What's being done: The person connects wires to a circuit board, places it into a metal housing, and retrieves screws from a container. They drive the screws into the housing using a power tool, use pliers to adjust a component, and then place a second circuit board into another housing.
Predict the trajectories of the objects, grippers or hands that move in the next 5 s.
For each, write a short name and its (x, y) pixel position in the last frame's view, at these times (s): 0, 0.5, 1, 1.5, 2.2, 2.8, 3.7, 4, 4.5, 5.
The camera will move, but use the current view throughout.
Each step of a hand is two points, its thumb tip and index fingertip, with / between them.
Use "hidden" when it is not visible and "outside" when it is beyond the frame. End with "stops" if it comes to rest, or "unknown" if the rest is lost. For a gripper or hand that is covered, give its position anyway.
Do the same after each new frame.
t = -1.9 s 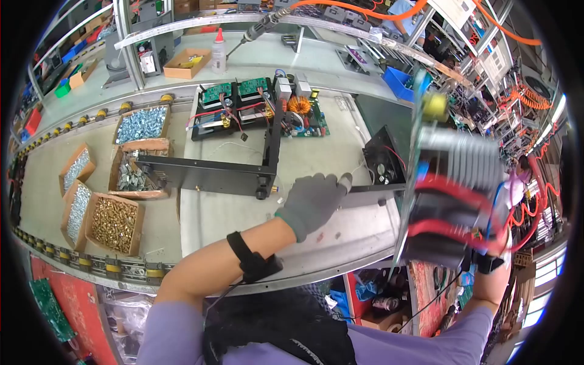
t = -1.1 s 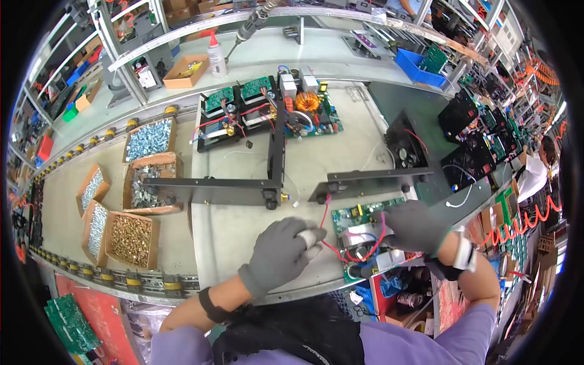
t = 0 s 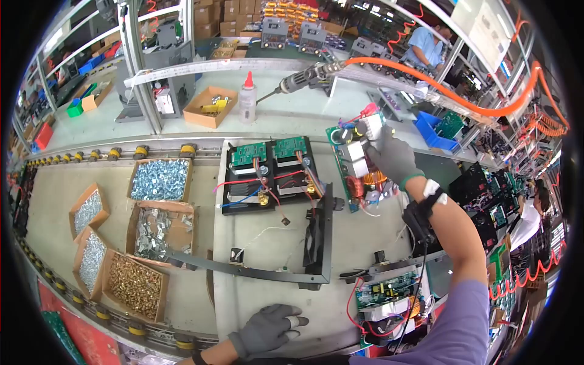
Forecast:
green circuit board with heatsinks and wires: (367, 160) outside outside (267, 357) stops
left hand: (298, 333)/(306, 321) (316, 362)/outside outside (224, 332)/(221, 327) (231, 330)/(230, 328) (215, 338)/(215, 322) (212, 345)/(215, 332) (215, 343)/(218, 337) (225, 347)/(223, 341) (207, 349)/(207, 345)
right hand: (372, 152)/(387, 133) (423, 313)/(473, 297) outside (271, 356)/(263, 343) (274, 356)/(258, 344) (224, 335)/(218, 327) (225, 343)/(225, 337) (224, 343)/(221, 337) (229, 346)/(228, 341) outside/(236, 337)

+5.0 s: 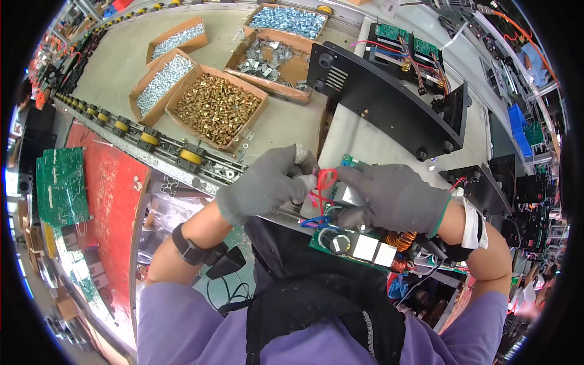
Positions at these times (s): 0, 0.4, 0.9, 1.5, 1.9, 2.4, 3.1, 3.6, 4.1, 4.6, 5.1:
green circuit board with heatsinks and wires: (461, 224) (461, 224) (461, 224) (461, 224) (461, 224) (461, 224) (463, 244) (464, 249) (483, 262) (468, 244) (489, 235)
green circuit board with heatsinks and wires: (367, 222) (370, 222) (375, 224) (376, 230) (404, 244) (425, 240) (412, 200) (404, 195) (411, 192) stops
left hand: (311, 179)/(309, 177) (180, 56)/(188, 51) (305, 173)/(298, 140) (328, 222)/(320, 196) (384, 177)/(389, 178) (525, 262)/(539, 243) (401, 249)/(444, 221) (405, 239)/(440, 203) (453, 292)/(479, 237) (450, 269)/(476, 254) (463, 284)/(476, 276)
right hand: (345, 226)/(347, 179) (344, 224)/(342, 177) (349, 216)/(355, 177) (364, 218)/(375, 188) (393, 235)/(412, 203) (403, 217)/(419, 183) (468, 234)/(475, 219) (477, 246)/(476, 227) (490, 278)/(491, 257) (472, 265)/(485, 250) (520, 234)/(529, 223)

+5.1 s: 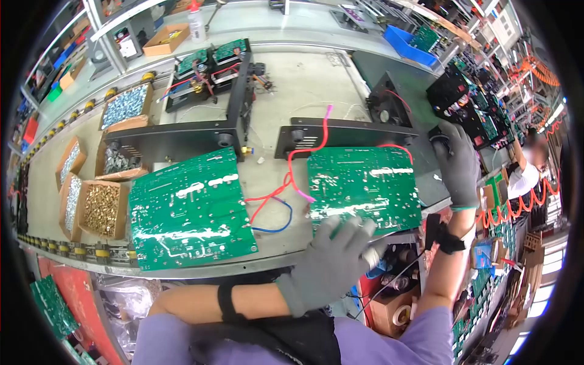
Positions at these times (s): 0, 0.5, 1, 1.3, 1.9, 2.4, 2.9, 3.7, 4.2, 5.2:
cardboard tray of black screws: hidden hidden hidden hidden (161, 184) (169, 194) (129, 191) (100, 174) (140, 158) (143, 195)
large off-white work pallet: (260, 146) (260, 146) (260, 146) (271, 147) (301, 139) (325, 137) (316, 138) stops
black metal housing with fan: (356, 130) (343, 110) stops
left hand: (364, 260)/(380, 241) (228, 256)/(242, 222) (187, 255)/(170, 219) (166, 234)/(162, 223) (171, 215)/(168, 209) (142, 202)/(138, 191) (100, 197)/(91, 179) (82, 206)/(78, 193) (119, 192)/(120, 183) (117, 204)/(113, 200)
right hand: (437, 146)/(442, 125) (375, 107)/(365, 91) (362, 214)/(369, 181) (337, 227)/(348, 202) (369, 207)/(371, 190) (375, 197)/(379, 183) stops

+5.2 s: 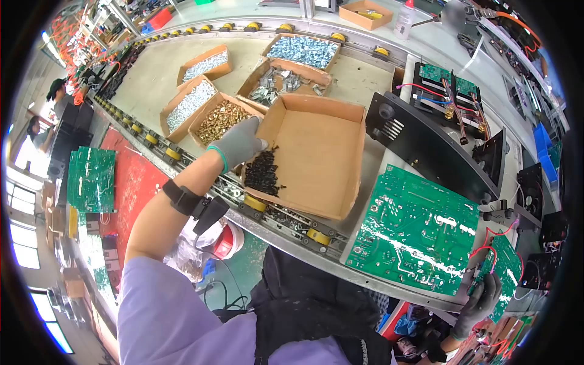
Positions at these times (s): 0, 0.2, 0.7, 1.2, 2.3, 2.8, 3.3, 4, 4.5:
cardboard tray of black screws: (306, 155) (304, 160) (323, 156) (331, 169) (331, 170) (331, 170) (333, 168) (341, 172) (341, 172)
left hand: (265, 143)/(259, 135) (265, 145)/(261, 135) (283, 142)/(277, 131) (296, 154)/(292, 138) (263, 179)/(268, 169) (260, 165)/(265, 156) (280, 178)/(271, 173) (269, 145)/(270, 141) (268, 169)/(272, 168)

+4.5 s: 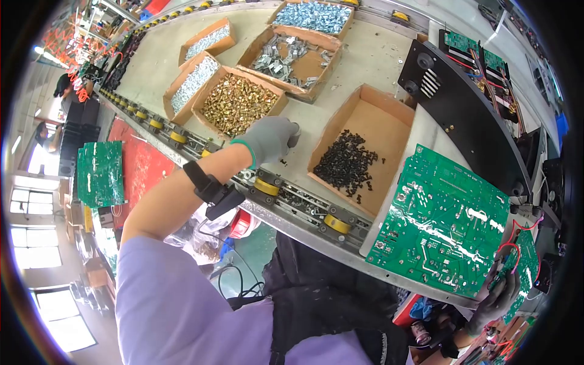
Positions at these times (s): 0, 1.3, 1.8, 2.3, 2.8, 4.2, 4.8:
left hand: (282, 147)/(286, 145) (268, 146)/(270, 141) (282, 162)/(285, 154) (272, 140)/(278, 138) (258, 145)/(268, 141) (294, 142)/(295, 136) (323, 145)/(329, 141)

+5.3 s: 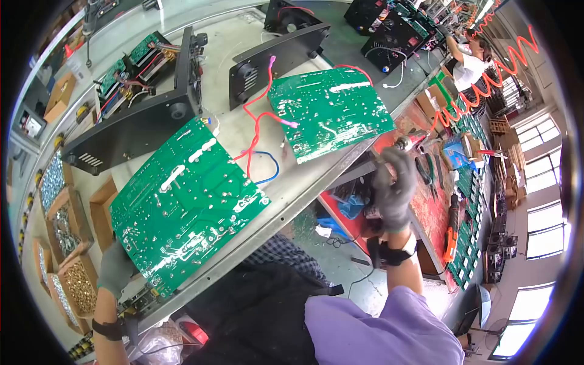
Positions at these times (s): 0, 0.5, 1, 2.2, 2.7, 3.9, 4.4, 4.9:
red pneumatic screwdriver: (415, 141) (425, 129) (432, 121) (114, 350) (149, 287) (193, 345) (130, 324) (111, 343)
small metal bracket: hidden hidden hidden hidden hidden (50, 237) (141, 293) (158, 291)
left hand: (142, 259)/(135, 241) (109, 251)/(107, 241) (90, 251)/(99, 243) (94, 271)/(118, 270) (60, 235)/(66, 237) (51, 230)/(53, 229) (134, 298)/(138, 282) (164, 299)/(169, 287)
right hand: (380, 164)/(385, 154) (403, 135)/(413, 121) (435, 125)/(423, 112) outside/(88, 350) (117, 363)/(104, 308) outside outside/(81, 325) outside/(84, 334)

